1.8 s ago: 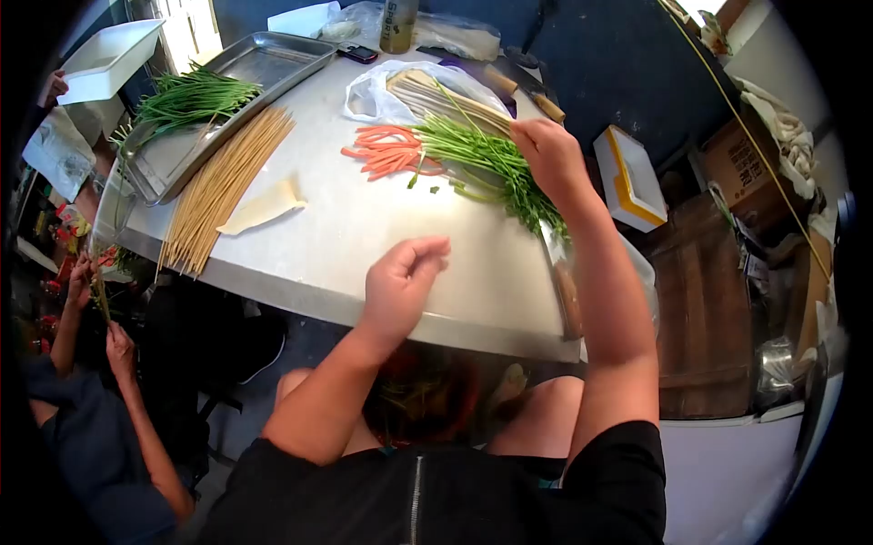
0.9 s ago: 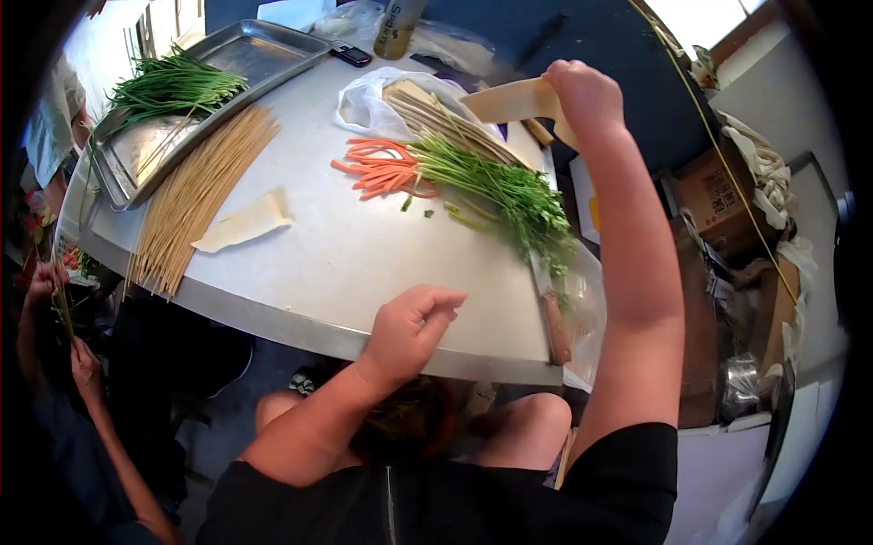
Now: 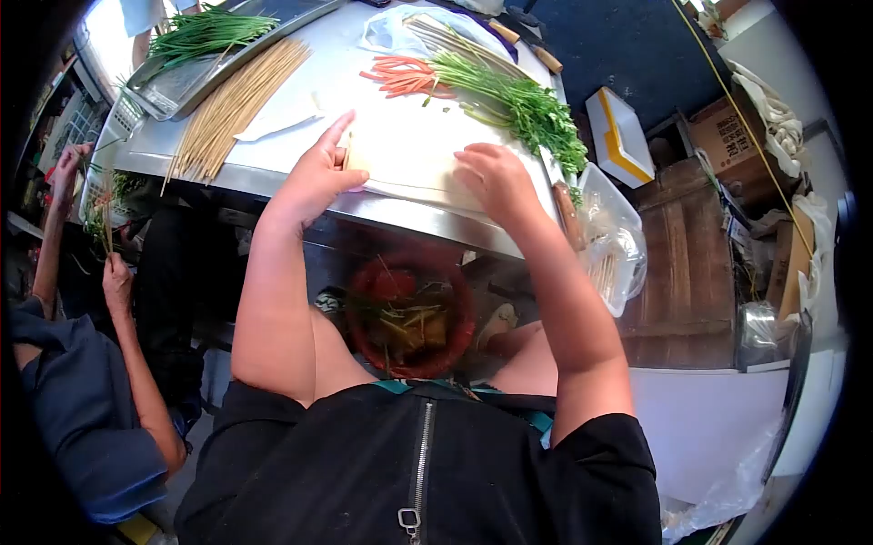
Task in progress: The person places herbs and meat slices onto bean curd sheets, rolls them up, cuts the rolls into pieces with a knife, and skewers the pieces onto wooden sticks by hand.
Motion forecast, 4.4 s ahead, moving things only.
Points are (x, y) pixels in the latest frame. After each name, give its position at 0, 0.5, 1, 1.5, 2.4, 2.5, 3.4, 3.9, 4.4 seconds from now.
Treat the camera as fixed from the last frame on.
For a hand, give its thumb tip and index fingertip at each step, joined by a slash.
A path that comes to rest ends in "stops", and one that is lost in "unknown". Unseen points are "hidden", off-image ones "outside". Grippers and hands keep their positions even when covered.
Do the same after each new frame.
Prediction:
bean curd sheet: (412, 161) (405, 174) (420, 179) (446, 170) (450, 172) (449, 170) (446, 194) (437, 193) (437, 193)
pink meat strips: hidden hidden hidden hidden hidden hidden hidden (420, 74) (456, 53)
left hand: (365, 172)/(347, 118) (358, 176)/(372, 153) (364, 101)/(356, 112) (422, 156)/(421, 134) (424, 170)/(425, 139) (424, 170)/(425, 138) (411, 191)/(407, 179) (358, 93)/(355, 79) (352, 90)/(353, 80)
right hand: (460, 174)/(459, 158) (447, 195)/(453, 172) (505, 173)/(499, 164) (491, 174)/(497, 156) (491, 185)/(505, 169) (493, 183)/(505, 171) (498, 204)/(502, 195) (423, 84)/(413, 75) (458, 31)/(454, 27)

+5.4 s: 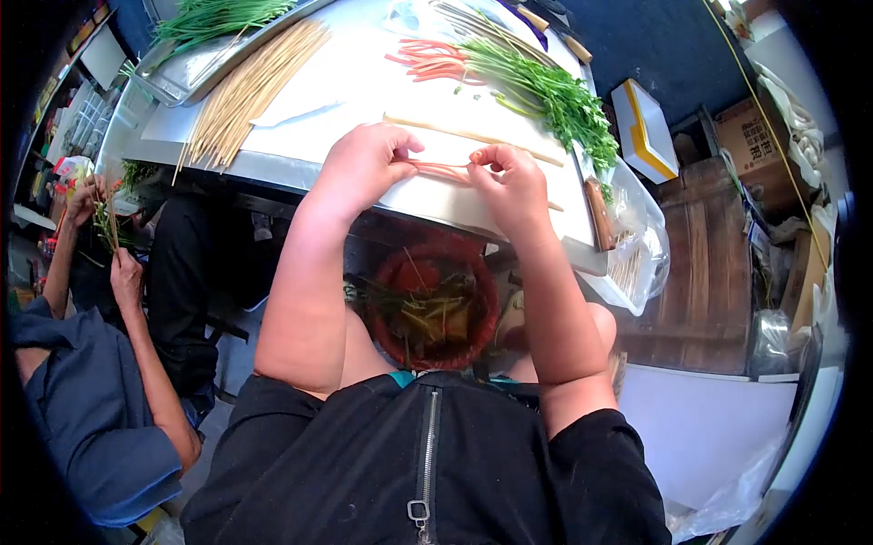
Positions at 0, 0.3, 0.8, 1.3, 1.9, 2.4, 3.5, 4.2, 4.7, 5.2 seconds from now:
pink meat strips: (439, 169) (464, 182) (467, 183) (486, 189) stops
green vegetable stalk: hidden hidden hidden hidden (538, 112) (512, 102) (474, 165) (495, 186) (494, 185) (485, 186)
left hand: (409, 169)/(413, 150) (415, 169)/(419, 147) (420, 106)/(416, 97) (454, 183)/(456, 173) (469, 162)/(464, 154) (456, 116)/(451, 105) (397, 157)/(398, 143) (493, 224)/(493, 177) unknown
right hand: (473, 166)/(476, 162) (537, 200)/(538, 195) (563, 199)/(563, 182) (553, 209)/(548, 206) (579, 183)/(581, 169) (526, 104)/(524, 107) (573, 159)/(563, 160) (582, 200)/(573, 193) (572, 224)/(572, 215) (584, 189)/(584, 185)

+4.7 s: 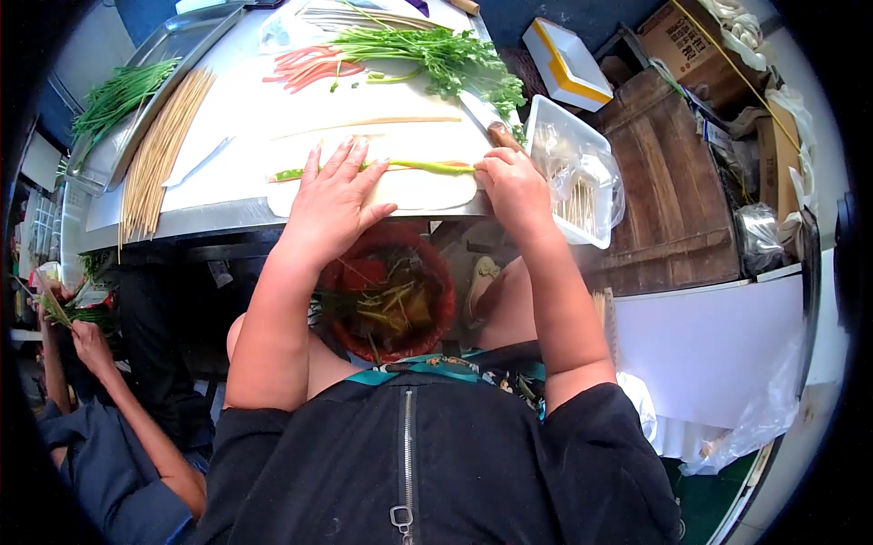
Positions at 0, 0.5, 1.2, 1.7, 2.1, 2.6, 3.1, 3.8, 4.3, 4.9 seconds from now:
bean curd sheet: (396, 161) (396, 161) (396, 161) (396, 161) (396, 161) (396, 161) (396, 161) (396, 161) (396, 161) (369, 177)
green vegetable stalk: (396, 163) (385, 167) (384, 171) (372, 163) stops
leafy cilantro sprig: hidden hidden (406, 2) (380, 96) (370, 145) (393, 163) (394, 157) (353, 170) (343, 174) (367, 167)
right hand: (482, 175)/(479, 167) (484, 137)/(485, 133) (413, 5)/(422, 7) (430, 76)/(425, 76) (351, 143)/(357, 137) (526, 184)/(548, 154) (484, 167)/(484, 169) (377, 127)/(378, 122) (381, 150)/(381, 147) (421, 211)/(399, 192)

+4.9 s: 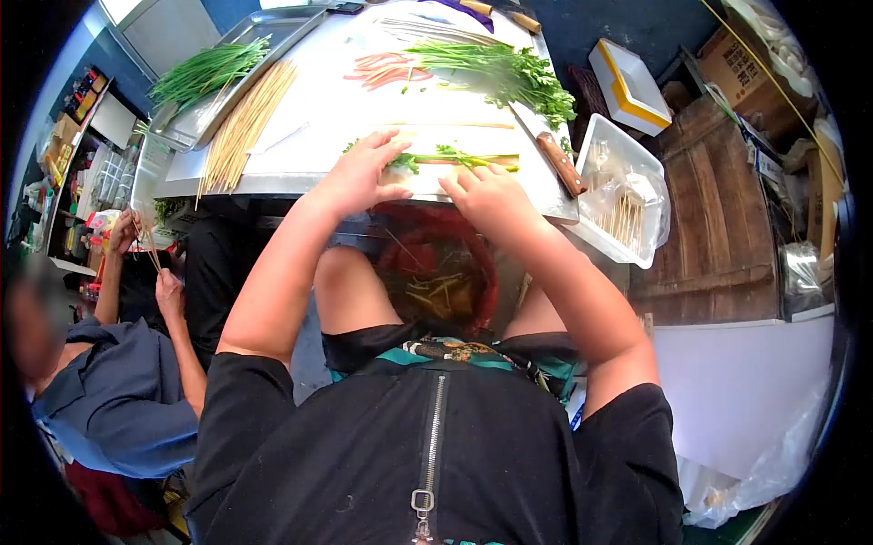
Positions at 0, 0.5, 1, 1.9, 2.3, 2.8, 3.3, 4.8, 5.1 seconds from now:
bean curd sheet: (428, 169) (433, 166) (436, 155) (431, 147) (430, 152) (429, 157) stops
leafy cilantro sprig: (426, 158) (433, 155) (448, 146) hidden hidden hidden hidden hidden hidden
left hand: (405, 186)/(406, 142) (405, 192)/(410, 152) (405, 155)/(407, 143) (404, 156)/(409, 150) (397, 172)/(410, 150) (401, 180)/(407, 160) (397, 182)/(396, 167) (392, 175)/(383, 163) (389, 168)/(382, 166)
right hand: (467, 200)/(450, 182) (483, 176)/(464, 147) (476, 165)/(474, 153) (473, 159)/(457, 137) (463, 169)/(454, 150) (459, 179)/(455, 160) (464, 186)/(464, 172) (475, 174)/(476, 163) (479, 174)/(481, 163)

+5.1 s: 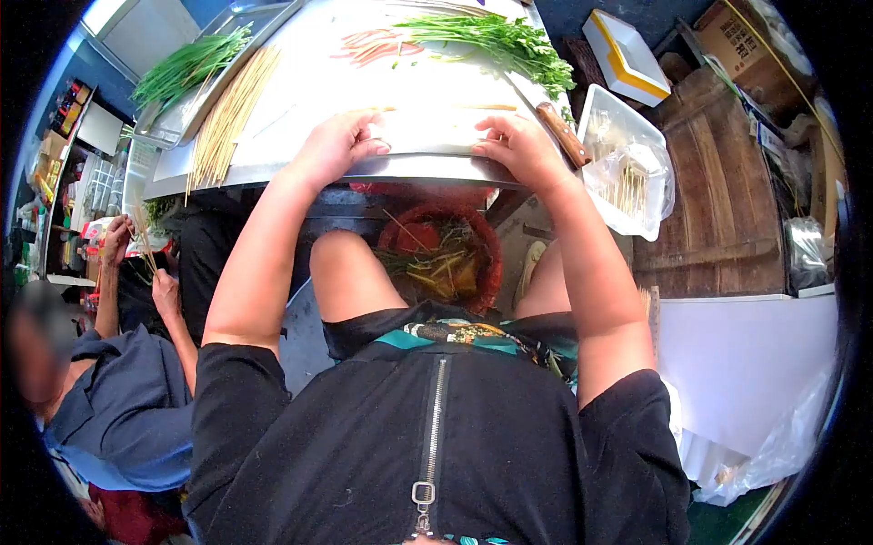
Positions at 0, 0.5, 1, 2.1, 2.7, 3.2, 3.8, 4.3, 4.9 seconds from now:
bean curd sheet: (430, 134) (429, 137) (427, 103) (428, 106) (433, 113) (427, 113) stops
wooden-handled kitchen knife: (544, 112) (544, 112) (544, 112) (544, 112) (543, 110) (568, 148) (442, 148) (438, 149) (434, 145)
left hand: (382, 146)/(375, 144) (398, 171)/(374, 126) (394, 87)/(370, 50) (392, 120)/(387, 100) (419, 129)/(423, 103) (404, 119)/(421, 101) (412, 125)/(420, 106) (412, 128)/(422, 109) (425, 132)/(441, 112)
right hand: (478, 147)/(479, 136) (460, 175)/(483, 132) (462, 86)/(479, 59) (468, 113)/(469, 94) (548, 138)/(558, 112) (557, 188)/(558, 163) (450, 186)/(454, 145) (446, 188)/(449, 144) (443, 170)/(444, 130)

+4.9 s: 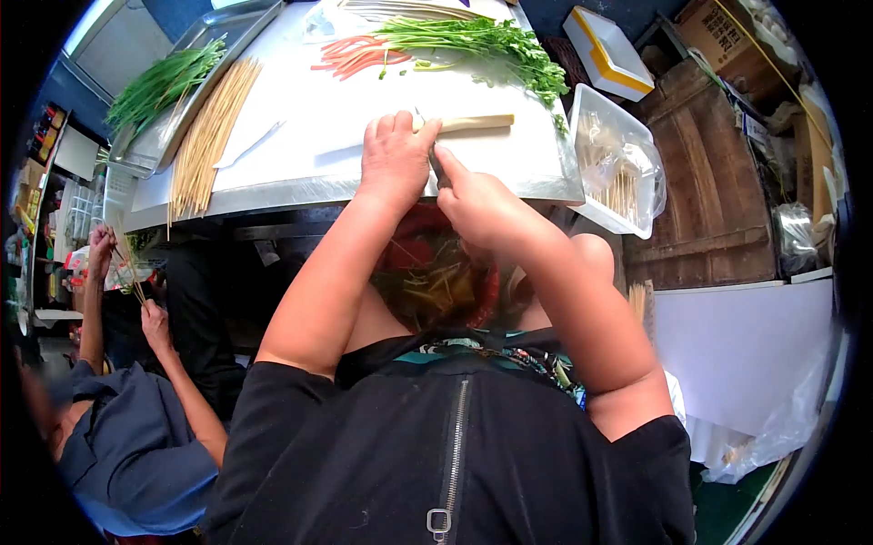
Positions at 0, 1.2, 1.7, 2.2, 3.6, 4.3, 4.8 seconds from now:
bean curd sheet: (416, 129) (429, 128) (420, 132) (419, 131) (418, 128) (406, 131) (352, 139)
wooden-handled kitchen knife: (435, 163) (490, 158) (488, 158) (518, 151) (467, 142) (454, 129) (387, 155)
left hand: (422, 147)/(437, 125) (431, 129)/(443, 107) (471, 137)/(487, 116) (467, 138)/(483, 118) (424, 148)/(409, 90) (433, 138)/(441, 115) (281, 136)/(269, 113)
right hand: (447, 191)/(444, 146) (504, 198)/(496, 151) (501, 179)/(488, 134) (532, 189)/(523, 142) (478, 184)/(474, 140) (467, 159)/(458, 114) (396, 198)/(397, 146)

